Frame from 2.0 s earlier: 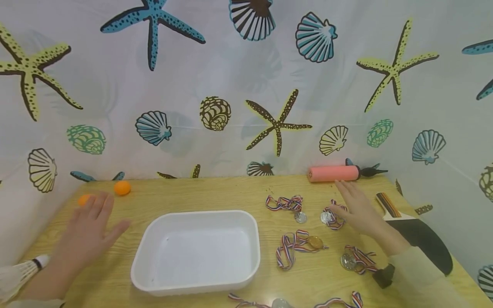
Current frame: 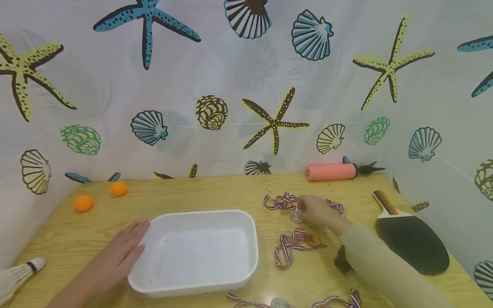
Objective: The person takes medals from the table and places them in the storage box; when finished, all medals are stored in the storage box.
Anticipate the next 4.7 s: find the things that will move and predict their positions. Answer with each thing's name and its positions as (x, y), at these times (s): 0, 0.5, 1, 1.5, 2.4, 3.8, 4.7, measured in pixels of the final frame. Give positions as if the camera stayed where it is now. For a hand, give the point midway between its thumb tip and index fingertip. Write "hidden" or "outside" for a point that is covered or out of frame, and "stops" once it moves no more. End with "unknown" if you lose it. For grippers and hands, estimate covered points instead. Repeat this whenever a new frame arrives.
silver medal with striped ribbon: (297, 215) (297, 210) (300, 189) (303, 174) (286, 174) (231, 209) (230, 232)
right hand: (280, 207) (280, 200) (284, 182) (289, 168) (273, 166) (218, 196) (216, 219)

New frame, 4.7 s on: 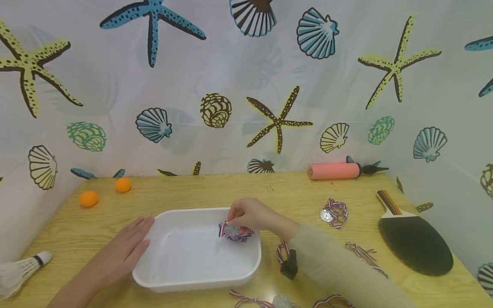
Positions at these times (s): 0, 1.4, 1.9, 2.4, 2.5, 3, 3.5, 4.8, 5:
silver medal with striped ribbon: (233, 229) (233, 240) stops
gold medal with striped ribbon: (316, 240) (316, 240) (316, 240) (316, 240) (316, 240) (314, 239) (318, 239) (323, 210) (322, 206)
right hand: (219, 216) (224, 218) (241, 203) (280, 213) (286, 216) (293, 227) (297, 227) (307, 201) (306, 198)

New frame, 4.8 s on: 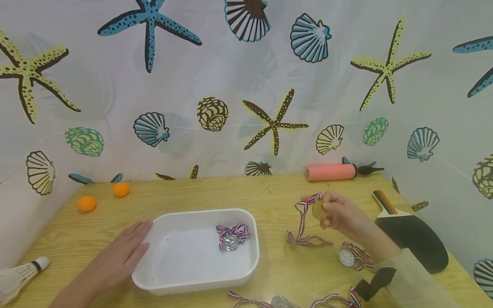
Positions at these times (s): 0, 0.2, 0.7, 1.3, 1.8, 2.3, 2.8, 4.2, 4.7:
gold medal with striped ribbon: (319, 210) (318, 206) (312, 208) (307, 198) (301, 176) (290, 144) (258, 140) (256, 139) (245, 198)
right hand: (303, 202) (303, 198) (297, 200) (293, 192) (288, 171) (279, 143) (254, 139) (248, 140) (238, 189)

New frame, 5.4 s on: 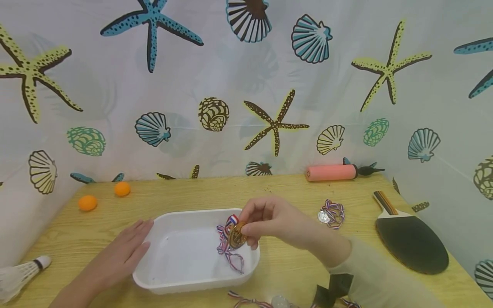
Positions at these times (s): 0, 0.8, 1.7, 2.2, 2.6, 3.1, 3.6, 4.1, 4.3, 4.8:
gold medal with striped ribbon: (237, 235) (248, 240) (230, 267) (231, 270) stops
right hand: (230, 221) (237, 226) (217, 249) (222, 254) (224, 254) (232, 248) (262, 280) (261, 290) (262, 290) (274, 279)

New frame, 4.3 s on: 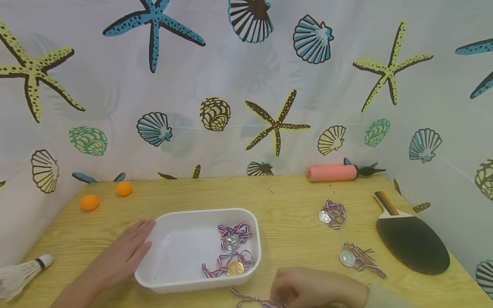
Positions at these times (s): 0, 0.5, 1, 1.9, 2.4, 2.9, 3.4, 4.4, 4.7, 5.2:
silver medal with striped ribbon: (283, 299) (287, 295) (290, 256) (305, 203) (298, 206) (286, 207) (264, 199) (198, 194) (196, 211) (202, 221)
right hand: (264, 290) (275, 279) (277, 242) (287, 201) (282, 204) (271, 203) (253, 192) (194, 188) (191, 203) (197, 213)

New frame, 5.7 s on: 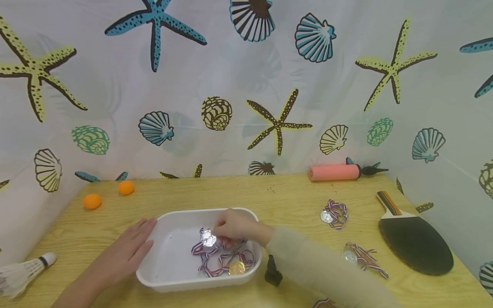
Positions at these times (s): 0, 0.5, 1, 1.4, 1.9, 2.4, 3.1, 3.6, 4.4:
right hand: (207, 228) (207, 233) (210, 227) (211, 225) (226, 200) (287, 190) (306, 205) (308, 208) (312, 212)

